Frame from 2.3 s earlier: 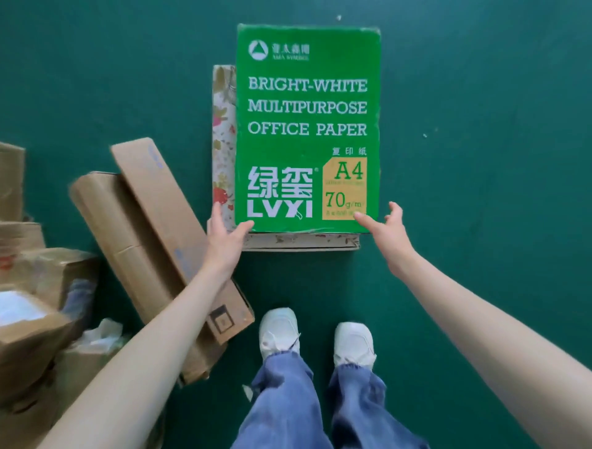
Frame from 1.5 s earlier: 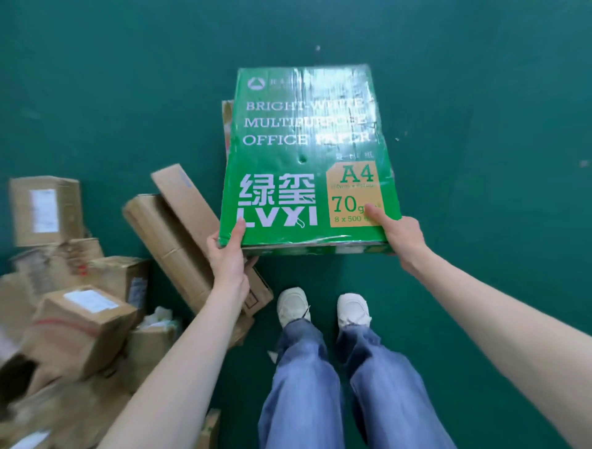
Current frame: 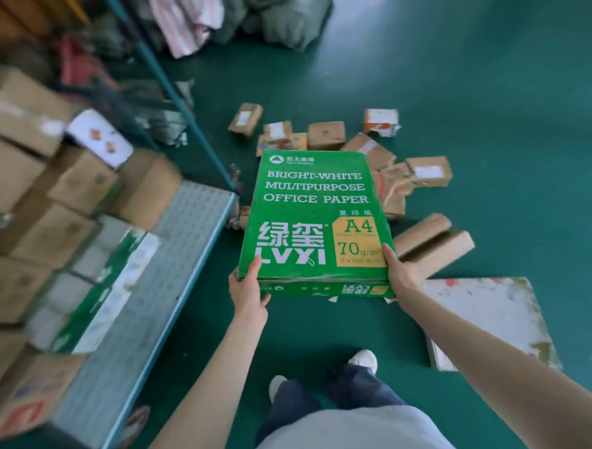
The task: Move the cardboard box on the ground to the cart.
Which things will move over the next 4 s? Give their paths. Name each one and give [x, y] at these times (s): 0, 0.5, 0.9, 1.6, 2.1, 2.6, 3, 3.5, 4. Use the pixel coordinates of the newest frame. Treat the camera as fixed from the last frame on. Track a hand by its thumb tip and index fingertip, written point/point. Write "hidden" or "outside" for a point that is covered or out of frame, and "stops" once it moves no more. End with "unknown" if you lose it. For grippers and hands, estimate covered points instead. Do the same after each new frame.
green A4 paper box: [314, 222] [85, 309] outside outside outside outside outside outside outside
left hand: [262, 257]/[253, 265] [53, 381]/[52, 392] outside outside outside outside outside outside outside
right hand: [385, 243]/[383, 268] [190, 282]/[212, 296] [55, 305]/[90, 311] outside outside outside outside outside outside

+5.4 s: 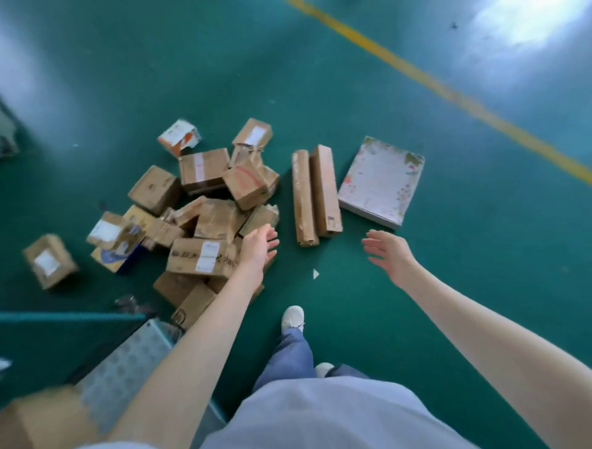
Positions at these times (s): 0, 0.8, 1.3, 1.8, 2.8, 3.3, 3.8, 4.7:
white floral box: [381, 181] [381, 181] [381, 181] [383, 178] [392, 140] [357, 119] [297, 193] outside
left hand: [267, 228]/[274, 232] [375, 146]/[365, 152] [378, 173]/[362, 161] [355, 200]/[339, 184] [348, 152]/[339, 159] [325, 151]/[322, 164] [306, 263]/[305, 286] outside
right hand: [370, 235]/[366, 237] [459, 172]/[460, 180] [433, 189]/[443, 193] [390, 212]/[402, 218] [427, 159]/[431, 172] [405, 132]/[408, 144] [346, 170]/[350, 174] outside

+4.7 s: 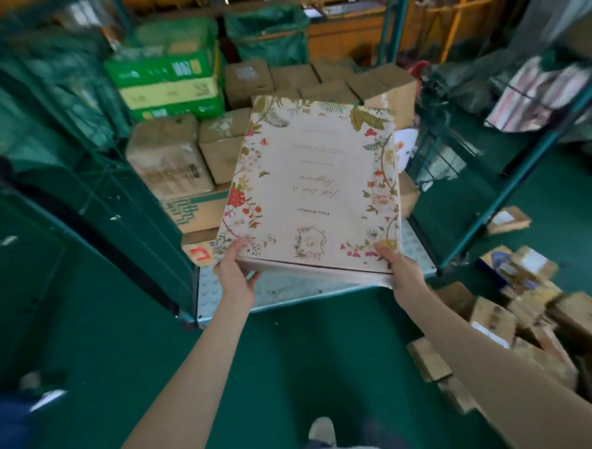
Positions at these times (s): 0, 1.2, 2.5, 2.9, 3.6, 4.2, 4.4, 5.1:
white floral box: [313, 185] [175, 30] [140, 8] [138, 6] [159, 22] hidden hidden hidden
left hand: [248, 242]/[243, 244] [120, 64]/[125, 104] [125, 56]/[98, 65] [126, 75]/[125, 80] [233, 133]/[240, 136] [402, 236]/[404, 244] [445, 274]/[444, 283] [506, 309]/[500, 315]
right hand: [370, 242]/[375, 252] [229, 50]/[249, 58] [192, 22]/[212, 29] [200, 39]/[218, 46] [289, 147]/[285, 151] [454, 309]/[450, 312] [486, 370]/[484, 370] [574, 403]/[566, 413]

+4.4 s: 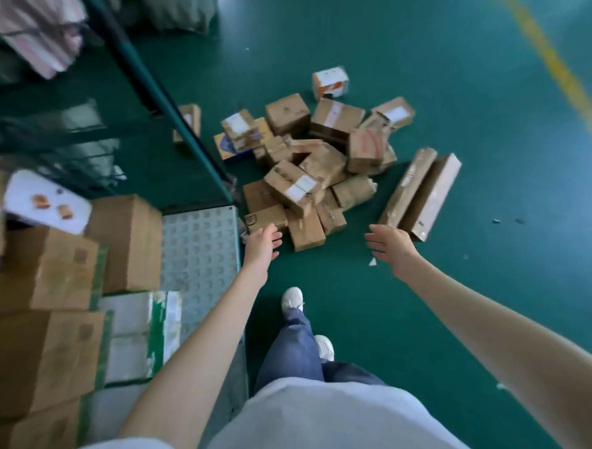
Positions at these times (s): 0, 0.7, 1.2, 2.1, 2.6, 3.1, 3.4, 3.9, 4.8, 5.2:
small brown box with black-lettered tape: [330, 213] [330, 213] [330, 213] [328, 207] [338, 209] [339, 168] [297, 164] [228, 231] outside outside
small brown box with green tape: [354, 192] [354, 192] [354, 192] [362, 192] [369, 193] [378, 154] [343, 133] [262, 161] outside outside
left hand: [271, 227]/[279, 230] [296, 176]/[299, 181] [327, 195]/[325, 198] [345, 213]/[321, 212] [350, 208]/[325, 212] [348, 152]/[317, 173] [313, 148]/[274, 171] [248, 211]/[210, 256] outside outside
right hand: [368, 228]/[369, 230] [369, 166]/[372, 173] [367, 184]/[375, 170] [363, 206]/[359, 179] [367, 203]/[378, 179] [372, 154]/[398, 131] [338, 134]/[359, 106] [258, 159]/[262, 126] outside outside

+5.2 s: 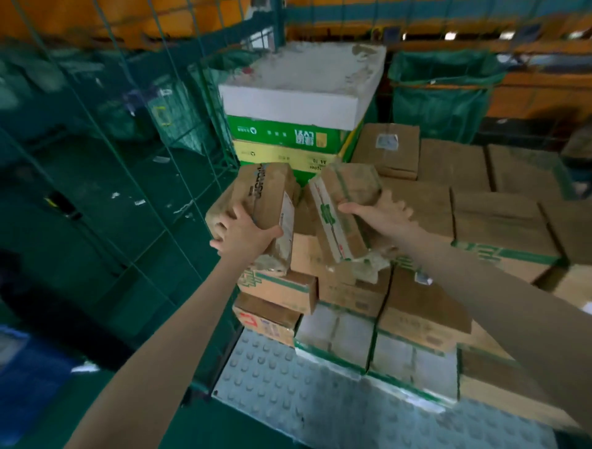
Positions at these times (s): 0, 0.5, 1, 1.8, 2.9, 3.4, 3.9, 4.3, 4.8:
small brown box with black-lettered tape: [262, 213] [244, 185] [236, 176] [233, 184] stops
small brown box with green tape: [348, 215] [326, 194] [321, 194] [313, 192] [308, 192] stops
left hand: [280, 228]/[237, 203] [259, 191]/[229, 173] [251, 181]/[233, 163] [296, 217]/[288, 191] [296, 200]/[300, 196] [381, 313]/[385, 324] outside outside outside
right hand: [338, 203]/[387, 187] [306, 168]/[350, 172] [296, 169]/[344, 176] [318, 193]/[335, 176] [360, 234]/[356, 234] [446, 381]/[439, 376] outside outside outside

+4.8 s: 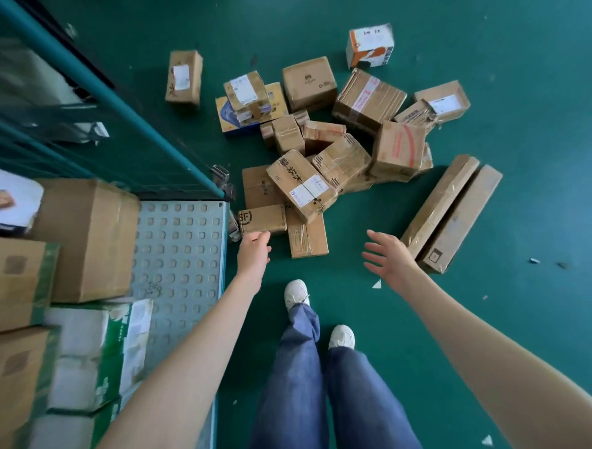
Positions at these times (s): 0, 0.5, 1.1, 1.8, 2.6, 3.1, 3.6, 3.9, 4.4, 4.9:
brown SF box: [262, 219] [262, 219] [261, 222] [234, 228] [136, 375] outside outside outside outside outside
brown box with black characters and white label: [302, 185] [302, 185] [302, 182] [307, 168] [205, 238] outside outside hidden outside outside
left hand: [266, 233]/[266, 233] [274, 230]/[261, 209] [277, 233]/[266, 203] [264, 235]/[216, 203] [141, 334]/[51, 402] outside unknown
right hand: [365, 233]/[370, 237] [335, 207]/[344, 213] [325, 191]/[325, 194] [354, 175]/[349, 182] [237, 196]/[265, 183] outside outside outside outside outside

